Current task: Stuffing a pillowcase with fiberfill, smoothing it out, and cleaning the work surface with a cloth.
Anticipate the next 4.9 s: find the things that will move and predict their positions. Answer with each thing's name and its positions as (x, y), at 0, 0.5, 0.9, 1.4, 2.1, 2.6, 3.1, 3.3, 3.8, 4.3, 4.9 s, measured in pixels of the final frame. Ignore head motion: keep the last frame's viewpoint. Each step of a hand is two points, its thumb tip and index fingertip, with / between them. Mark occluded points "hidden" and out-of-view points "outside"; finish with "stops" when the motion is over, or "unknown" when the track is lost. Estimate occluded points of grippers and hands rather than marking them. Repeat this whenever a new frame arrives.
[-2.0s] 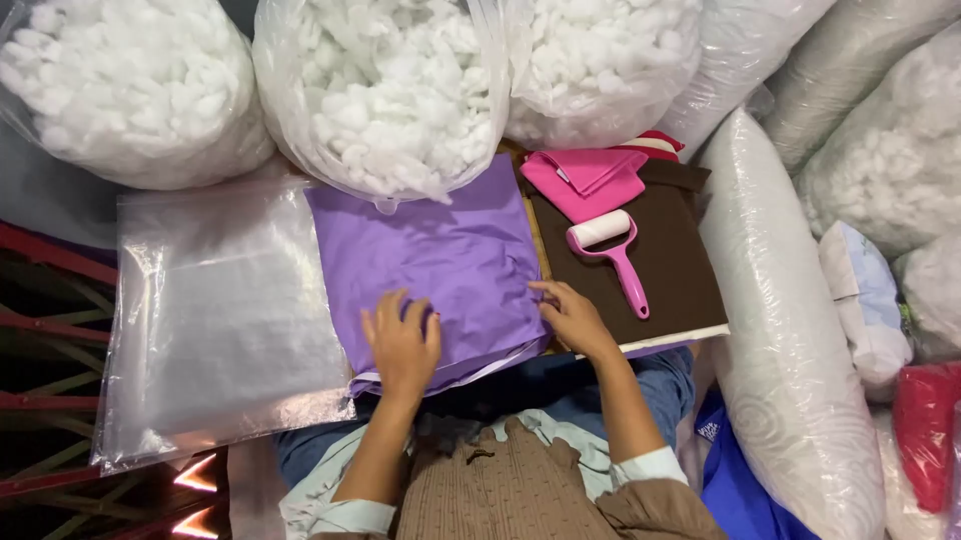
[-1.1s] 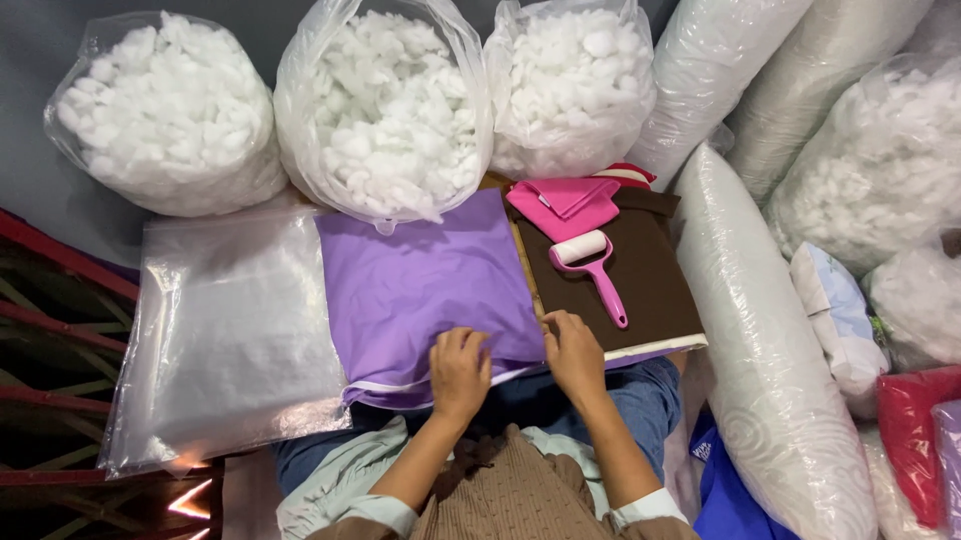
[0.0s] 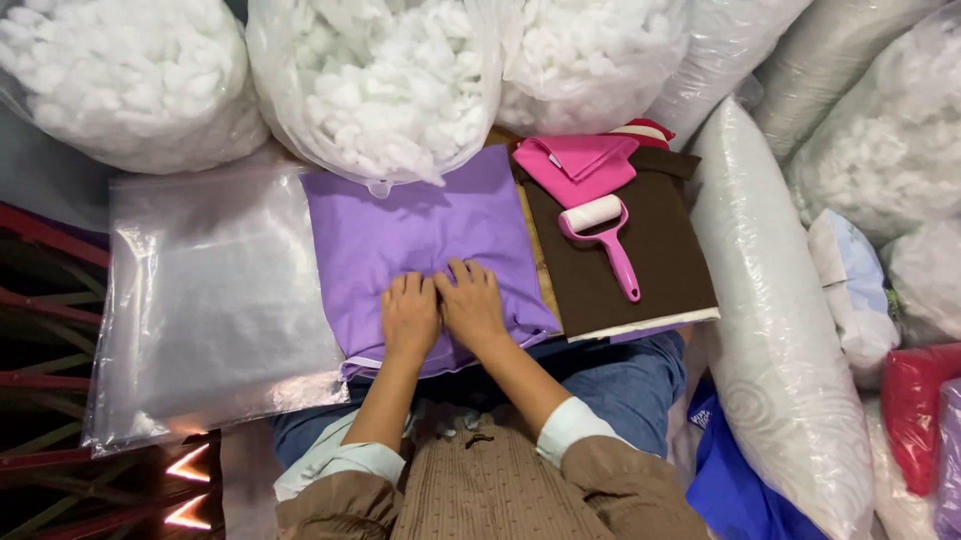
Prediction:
purple pillowcase: (428, 258) (424, 266) (422, 263) (421, 282) (424, 269) (423, 275) (423, 274) (429, 274) (424, 245) (423, 261) (418, 270)
left hand: (433, 295)/(430, 290) (422, 316)/(420, 305) (386, 287)/(378, 275) (403, 294)/(373, 272) (413, 264)/(396, 239) (387, 306)/(383, 284) (352, 373)/(353, 365) (359, 355)/(355, 358) (331, 302)/(345, 283) (365, 307)/(368, 259) (410, 280)/(396, 253)
right hand: (442, 293)/(437, 279) (458, 313)/(454, 299) (494, 272)/(488, 256) (461, 286)/(473, 255) (435, 261)/(446, 230) (466, 282)/(475, 251) (512, 358)/(508, 329) (515, 353)/(514, 330) (549, 254)/(535, 263) (500, 266)/(477, 233) (428, 283)/(431, 250)

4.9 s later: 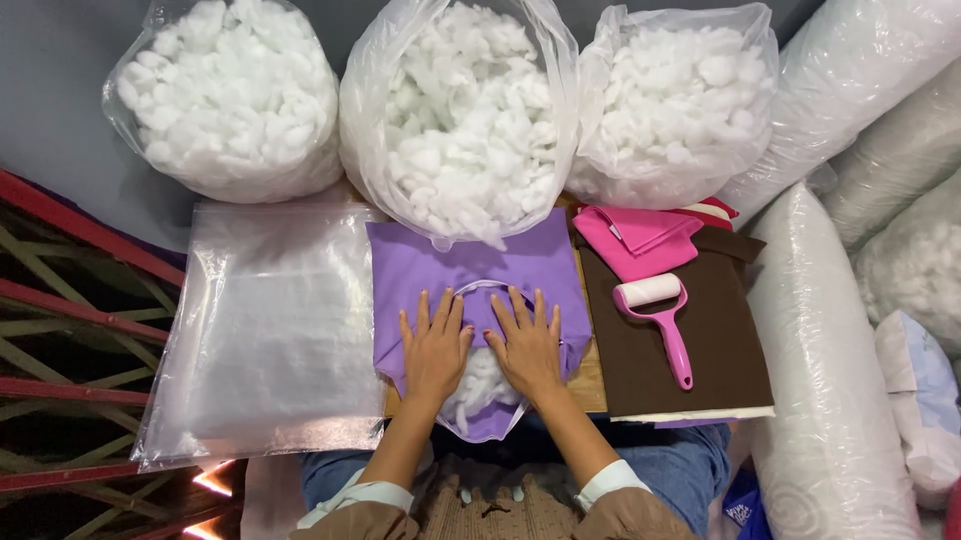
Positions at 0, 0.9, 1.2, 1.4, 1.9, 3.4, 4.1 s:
clump of white fiberfill: hidden (478, 211) (489, 251) (489, 329) (479, 380) hidden hidden
left hand: (469, 328)/(459, 299) (466, 219)/(471, 207) (477, 264)/(483, 254) (477, 342)/(477, 336) (475, 422)/(472, 376) (459, 413)/(460, 364) (466, 370)/(457, 334)
right hand: (485, 332)/(492, 299) (488, 220)/(470, 198) (507, 255)/(501, 237) (518, 336)/(511, 309) (484, 429)/(485, 380) (487, 405)/(483, 397) (493, 353)/(499, 320)

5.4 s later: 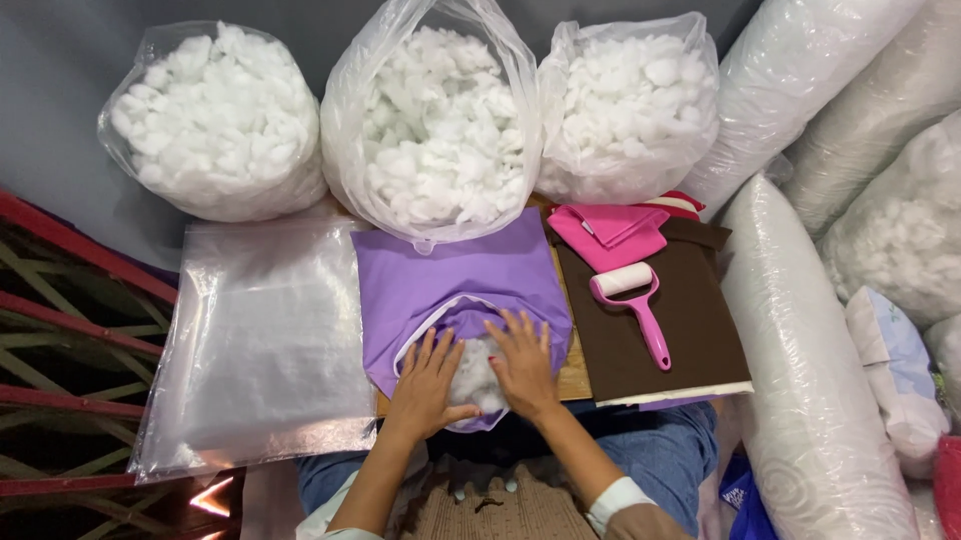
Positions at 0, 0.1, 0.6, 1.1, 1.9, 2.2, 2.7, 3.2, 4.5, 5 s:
left hand: (478, 416)/(462, 343) (479, 429)/(470, 347) (479, 400)/(471, 389) (478, 411)/(455, 340) (508, 379)/(503, 340) (503, 372)/(499, 347) (408, 363)/(401, 361) (390, 384)/(384, 373) (542, 367)/(539, 366) (450, 381)/(452, 380)
right hand: (489, 357)/(485, 323) (513, 369)/(512, 339) (495, 403)/(500, 397) (468, 408)/(466, 366) (565, 349)/(562, 326) (559, 344)/(557, 336) (458, 382)/(446, 351) (556, 349)/(550, 343) (562, 366)/(554, 354) (613, 349)/(609, 340)

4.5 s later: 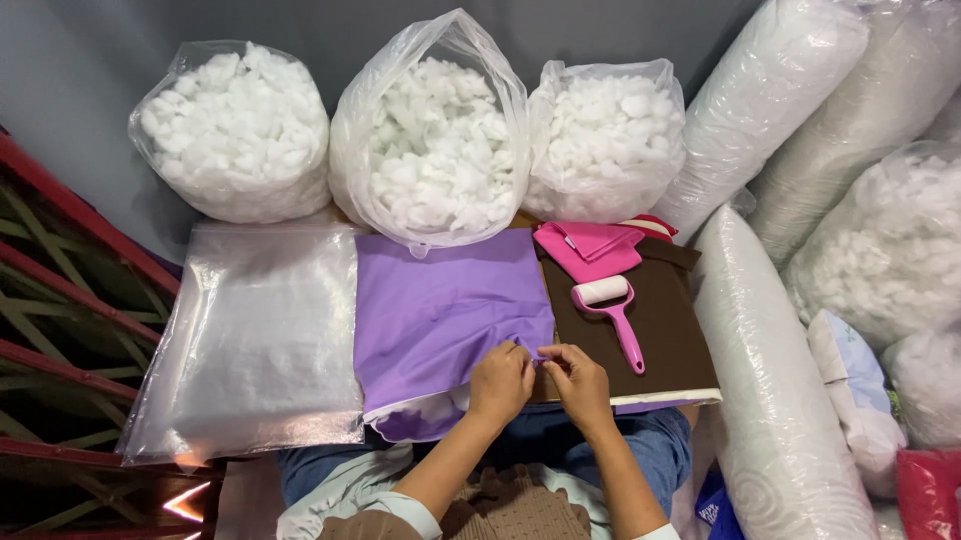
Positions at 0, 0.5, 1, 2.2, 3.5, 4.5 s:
left hand: (526, 368)/(524, 367) (441, 376)/(442, 375) (426, 391)/(401, 371) (433, 327)/(409, 303) (403, 283)/(379, 276) (437, 389)/(416, 356)
right hand: (545, 367)/(537, 355) (592, 352)/(588, 344) (536, 364)/(537, 335) (470, 323)/(484, 295) (482, 277)/(494, 261) (474, 386)/(478, 350)

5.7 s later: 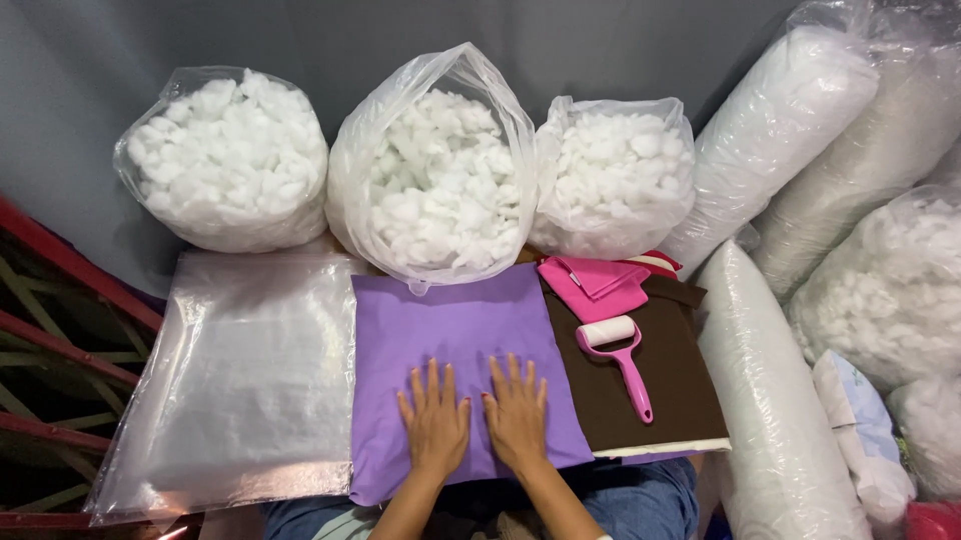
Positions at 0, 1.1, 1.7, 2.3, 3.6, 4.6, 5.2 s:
purple pillowcase: (463, 381) (455, 362) (477, 346) (486, 335) (464, 387) stops
left hand: (468, 402)/(446, 366) (405, 314)/(371, 299) (389, 334)/(386, 309) (369, 477)/(395, 453) (443, 355)/(420, 324) (446, 382)/(430, 351) (426, 427)/(404, 398)
right hand: (483, 398)/(493, 361) (479, 300)/(498, 282) (588, 350)/(569, 312) (555, 472)/(547, 453) (476, 350)/(489, 315) (479, 378)/(488, 345) (516, 415)/(532, 382)

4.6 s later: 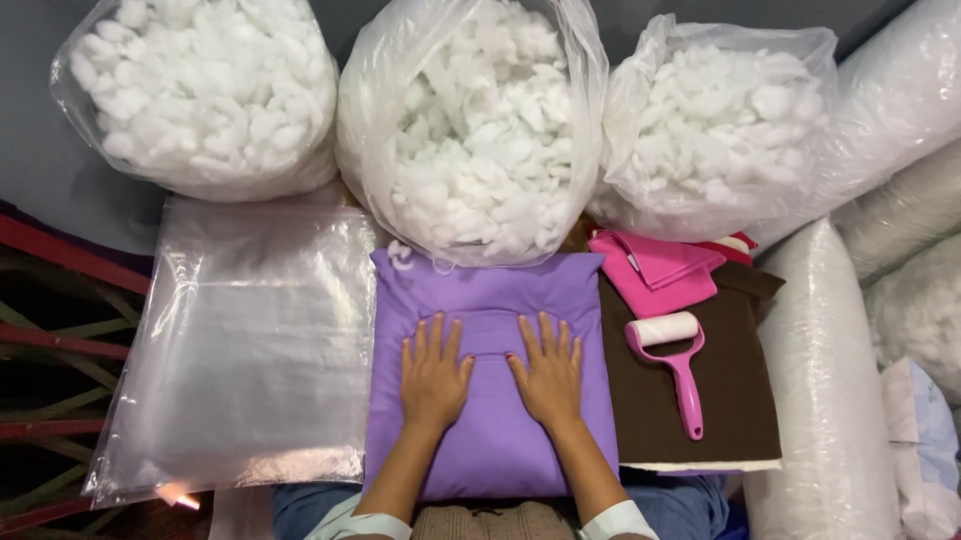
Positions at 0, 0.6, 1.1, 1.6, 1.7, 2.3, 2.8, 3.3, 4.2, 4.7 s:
purple pillowcase: (490, 375) (490, 375) (490, 375) (490, 375) (490, 375) (490, 375) (490, 375) (490, 375) (490, 371) (552, 527)
left hand: (471, 360)/(455, 322) (446, 407)/(422, 370) (464, 405)/(445, 363) (488, 371)/(474, 330) (479, 367)/(469, 331) (443, 306)/(421, 280) (489, 354)/(475, 316) (474, 420)/(467, 378) (464, 358)/(474, 348) (446, 475)/(461, 472)
right hand: (509, 358)/(522, 320) (547, 404)/(569, 367) (549, 408)/(568, 371) (505, 367)/(516, 327) (495, 369)/(498, 333) (540, 296)/(557, 270) (499, 343)/(507, 306) (509, 416)/(518, 373) (618, 386)/(594, 356) (686, 450)/(681, 431)

